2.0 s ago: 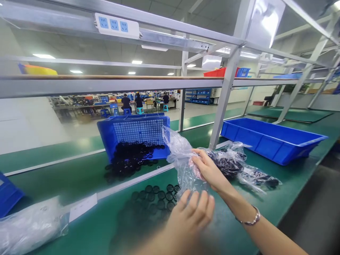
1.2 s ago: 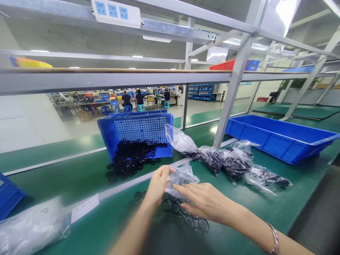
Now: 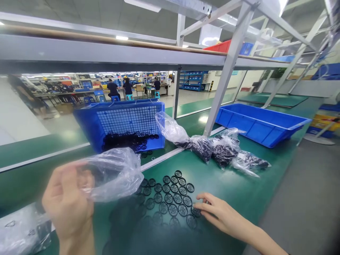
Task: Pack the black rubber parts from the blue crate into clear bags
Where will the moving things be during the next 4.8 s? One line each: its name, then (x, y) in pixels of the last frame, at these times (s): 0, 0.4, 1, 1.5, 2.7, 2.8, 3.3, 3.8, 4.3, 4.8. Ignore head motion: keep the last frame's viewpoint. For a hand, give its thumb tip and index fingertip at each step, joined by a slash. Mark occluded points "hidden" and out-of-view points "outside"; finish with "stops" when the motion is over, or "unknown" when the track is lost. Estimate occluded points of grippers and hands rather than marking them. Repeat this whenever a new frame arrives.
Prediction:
clear plastic bag: (113, 175) (112, 180) (119, 180) (130, 182) (129, 180) (130, 180) (129, 179) (128, 179) stops
handful of black rubber wheels: (195, 211) (194, 214) (192, 219) (194, 213) (197, 207) (197, 196) (187, 207) (189, 198) (189, 194) (187, 182)
left hand: (79, 164)/(85, 164) (81, 165)/(87, 165) (89, 163)/(96, 163) (112, 161)/(119, 163) (111, 157)/(115, 158) (111, 157)/(115, 159) (110, 156)/(114, 158) (107, 157)/(112, 158) stops
right hand: (205, 210)/(195, 207) (211, 237)/(199, 225) (203, 226)/(189, 214) (197, 215)/(189, 208) (197, 208)/(195, 205) (195, 199)/(194, 195) (190, 209)/(181, 201) (190, 201)/(184, 196) (189, 194)/(186, 191) (185, 182)/(182, 177)

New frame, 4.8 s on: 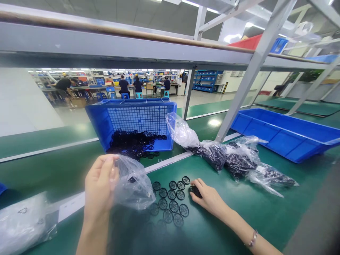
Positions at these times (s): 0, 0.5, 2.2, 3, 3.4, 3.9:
clear plastic bag: (133, 183) (131, 184) (88, 185) (103, 184) stops
handful of black rubber wheels: hidden (176, 195) (180, 186) (174, 184) (174, 190) (167, 191)
left hand: (113, 157)/(117, 159) (111, 157)/(115, 159) (65, 146)/(67, 148) (87, 155)/(89, 156) stops
right hand: (193, 192)/(190, 186) (192, 196)/(188, 191) (187, 185)/(180, 185) (179, 187)/(170, 181) (178, 195)/(169, 189) (172, 194)/(162, 190)

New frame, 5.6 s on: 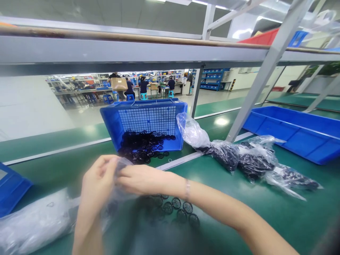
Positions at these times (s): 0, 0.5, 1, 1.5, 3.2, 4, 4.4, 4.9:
clear plastic bag: (114, 195) (121, 192) (123, 193) (125, 196) (120, 199) (112, 197) (115, 188) (119, 189)
handful of black rubber wheels: hidden (204, 208) (207, 223) (213, 242) hidden hidden hidden hidden
handful of black rubber wheels: hidden hidden hidden hidden hidden hidden (176, 224) (192, 223)
left hand: (117, 160)/(119, 160) (118, 160)/(120, 160) (120, 160)/(121, 160) (123, 161)/(124, 161) (119, 162)/(121, 163) (109, 162)/(112, 162) (97, 158)/(99, 158) (105, 157)/(107, 157)
right hand: (126, 186)/(122, 187) (205, 215)/(201, 210) (211, 232)/(203, 228) (225, 253)/(215, 247) outside (107, 188)/(104, 186) (151, 151)/(145, 157) (196, 227)/(190, 224)

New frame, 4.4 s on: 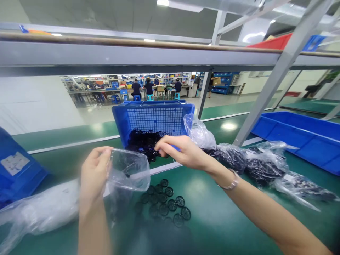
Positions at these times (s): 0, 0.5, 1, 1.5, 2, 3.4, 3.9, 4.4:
clear plastic bag: (126, 178) (129, 180) (132, 181) (131, 180) (132, 180) (137, 177) (134, 182) (133, 185)
handful of black rubber wheels: (183, 211) (196, 221) (193, 228) (186, 213) (180, 212) (172, 164) hidden hidden
left hand: (112, 150)/(113, 151) (118, 150)/(119, 150) (121, 150)/(122, 151) (121, 150)/(122, 150) (121, 150)/(123, 151) (128, 151)/(130, 154) (128, 152)/(129, 154) (126, 155)/(128, 156)
right hand: (161, 146)/(155, 151) (200, 226)/(194, 222) (197, 233)/(190, 226) (189, 217)/(182, 210) (184, 216)/(176, 210) (169, 171)/(165, 164) (154, 191)/(149, 187) outside

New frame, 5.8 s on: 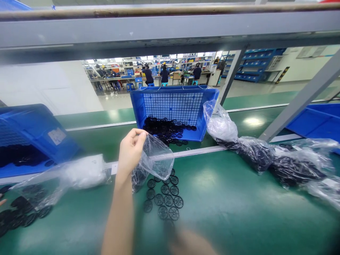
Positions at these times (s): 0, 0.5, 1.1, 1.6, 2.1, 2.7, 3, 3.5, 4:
handful of black rubber wheels: hidden hidden hidden (172, 193) (184, 209) (174, 191) (170, 198) (168, 195) (166, 192)
left hand: (146, 133)/(147, 136) (145, 133)/(146, 137) (154, 135)/(155, 140) (147, 132)/(149, 137) (151, 133)/(153, 138) (148, 133)/(150, 137) stops

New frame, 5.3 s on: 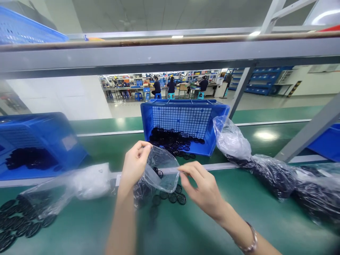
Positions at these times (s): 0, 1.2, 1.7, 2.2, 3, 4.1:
handful of black rubber wheels: (175, 196) (177, 199) (166, 196) (157, 201) hidden hidden
right hand: (181, 174)/(176, 171) (177, 201)/(172, 194) (167, 197)/(161, 190) (160, 204)/(154, 200) (154, 232)/(151, 228) (168, 167)/(176, 165)

